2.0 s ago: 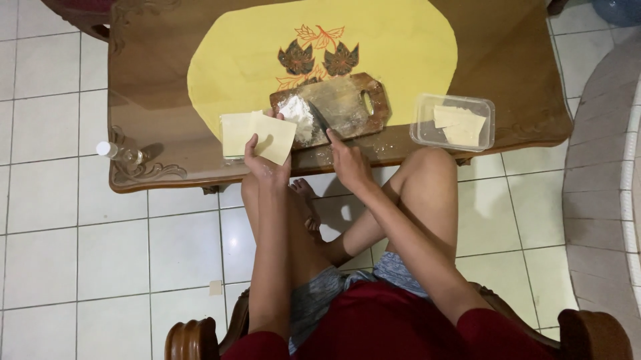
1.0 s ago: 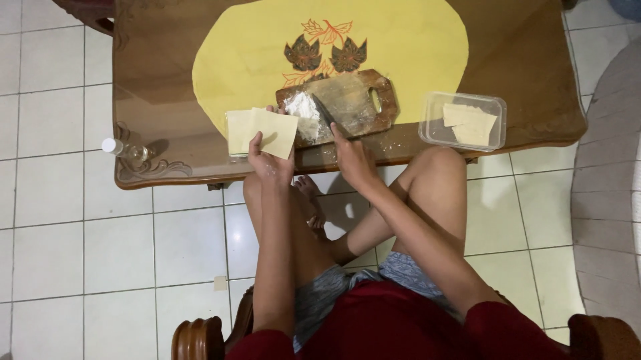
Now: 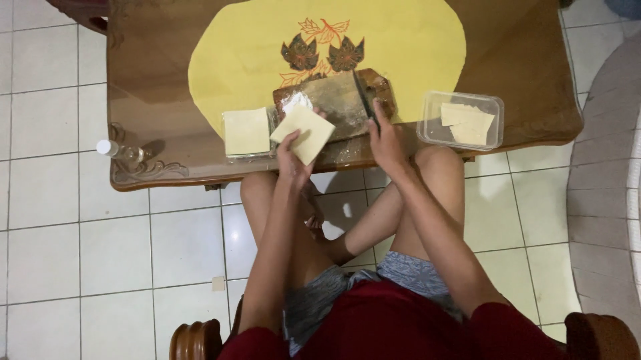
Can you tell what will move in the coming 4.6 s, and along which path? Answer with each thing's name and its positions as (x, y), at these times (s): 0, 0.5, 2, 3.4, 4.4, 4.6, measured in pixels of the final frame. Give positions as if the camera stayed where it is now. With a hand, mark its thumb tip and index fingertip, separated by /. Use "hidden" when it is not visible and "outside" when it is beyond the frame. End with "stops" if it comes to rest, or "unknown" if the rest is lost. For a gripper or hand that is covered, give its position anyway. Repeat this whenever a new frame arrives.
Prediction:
black-handled kitchen knife: (367, 102) (374, 106) (353, 122) (352, 119) stops
thin stack of pale yellow dough wrappers: (302, 133) (343, 110) stops
left hand: (296, 127)/(294, 121) (334, 103)/(325, 95) (347, 128)/(345, 113) stops
right hand: (369, 124)/(371, 102) (379, 128)/(380, 111) (351, 145)/(349, 123) (356, 145)/(351, 124) (353, 138)/(350, 120) (355, 138)/(352, 120)

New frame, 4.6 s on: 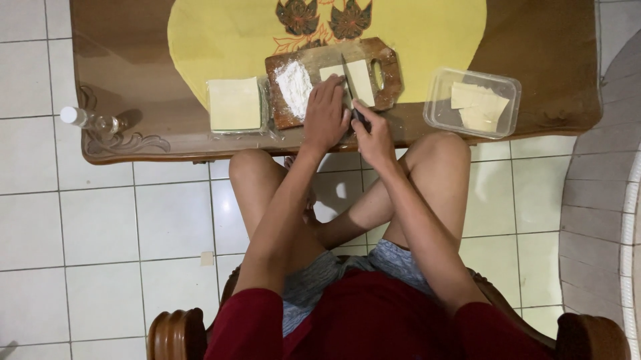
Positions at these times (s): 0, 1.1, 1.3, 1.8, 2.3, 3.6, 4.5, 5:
black-handled kitchen knife: (352, 93) (351, 98) (352, 98) (351, 94) (349, 98) (350, 102) (354, 112) (354, 119)
right hand: (354, 121)/(351, 100) (356, 122)/(352, 103) (356, 124)/(351, 105) (355, 116)/(350, 98) (357, 123)/(350, 105) (357, 132)/(351, 113) (364, 141)/(357, 124) (362, 146)/(356, 128)

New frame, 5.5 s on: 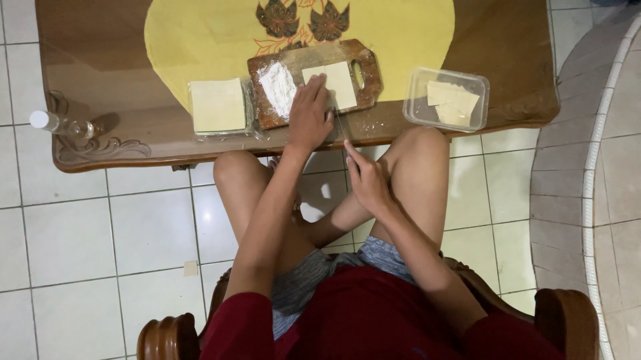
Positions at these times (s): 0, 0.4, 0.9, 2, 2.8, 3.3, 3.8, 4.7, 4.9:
black-handled kitchen knife: (343, 132) (360, 102) (352, 108) (350, 110) (359, 105) (351, 103) (353, 102) (349, 101) (348, 104)
left hand: (331, 111)/(329, 94) (309, 93)/(317, 75) (312, 86)/(316, 65) (325, 104)/(333, 99) (334, 75)/(325, 56) (331, 98)/(330, 58) (347, 99)/(335, 64) (333, 106)/(331, 76) (330, 104)/(327, 77)
right hand: (349, 156)/(343, 138) (368, 137)/(364, 118) (355, 139)/(355, 118) (356, 136)/(352, 118) (360, 131)/(363, 114) (354, 132)/(353, 114) stops

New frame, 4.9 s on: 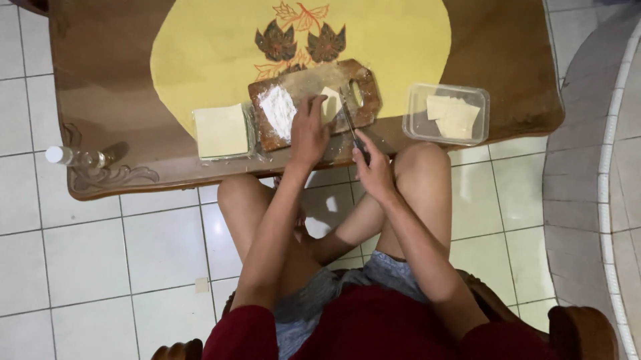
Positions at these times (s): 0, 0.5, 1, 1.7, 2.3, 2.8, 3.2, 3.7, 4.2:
left hand: (331, 120)/(326, 96) (325, 132)/(332, 97) (322, 130)/(328, 98) (319, 131)/(323, 107) (320, 129)/(324, 108) (320, 131)/(324, 111) (321, 130)/(323, 113) (322, 130)/(326, 117) (320, 134)/(325, 121)
right hand: (357, 150)/(356, 131) (362, 144)/(360, 128) (361, 143)/(357, 129) (362, 144)/(357, 130) (363, 144)/(356, 130) (362, 146)/(356, 132) (364, 145)/(357, 132) (362, 145)/(356, 132) (367, 145)/(367, 122)

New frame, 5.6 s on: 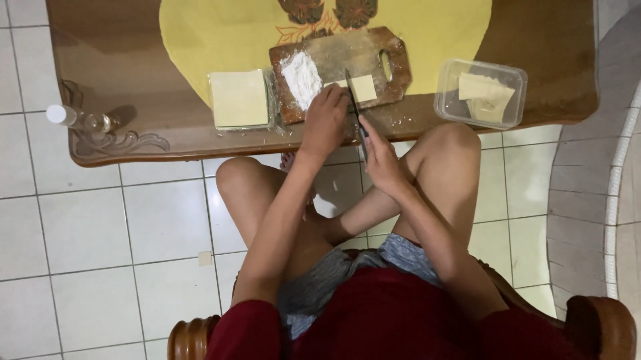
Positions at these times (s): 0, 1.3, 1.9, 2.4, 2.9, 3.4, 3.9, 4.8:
thin stack of pale yellow dough wrappers: (352, 91) (352, 91) (352, 91) (352, 91) (352, 91) (352, 91) (352, 91) (362, 108)
right hand: (369, 140)/(362, 115) (356, 145)/(355, 118) (360, 140)/(358, 114) (360, 142)/(358, 116) (358, 143)/(356, 117) (355, 134)/(353, 110) (358, 146)/(356, 123) (359, 136)/(360, 112)

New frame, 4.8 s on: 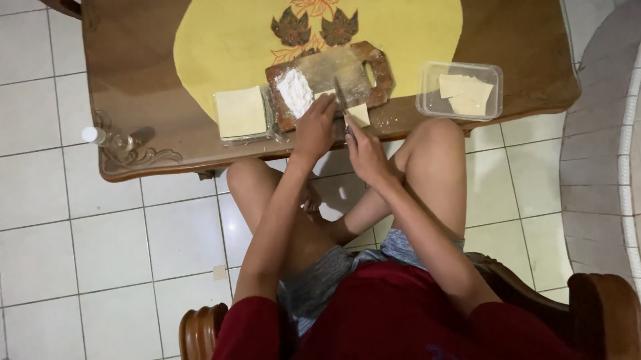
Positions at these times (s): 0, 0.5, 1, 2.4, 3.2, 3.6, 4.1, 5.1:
black-handled kitchen knife: (345, 110) (368, 95) (377, 84) (364, 57) (354, 69) (372, 56) (360, 60) (380, 49)
thin stack of pale yellow dough wrappers: (350, 112) (354, 115) (352, 118) (347, 88) stops
left hand: (331, 125)/(335, 106) (335, 111)/(330, 85) (333, 113)/(328, 78) (333, 116)/(322, 91) (336, 96)/(335, 65) (353, 110)/(333, 70) (343, 111)/(336, 70) (336, 109)/(346, 83)
right hand: (347, 136)/(346, 115) (351, 122)/(380, 81) (358, 118)/(382, 81) (357, 92)/(370, 62) (349, 93)/(354, 63) (363, 89)/(370, 57) (356, 87)/(364, 61) (373, 78)/(382, 55)

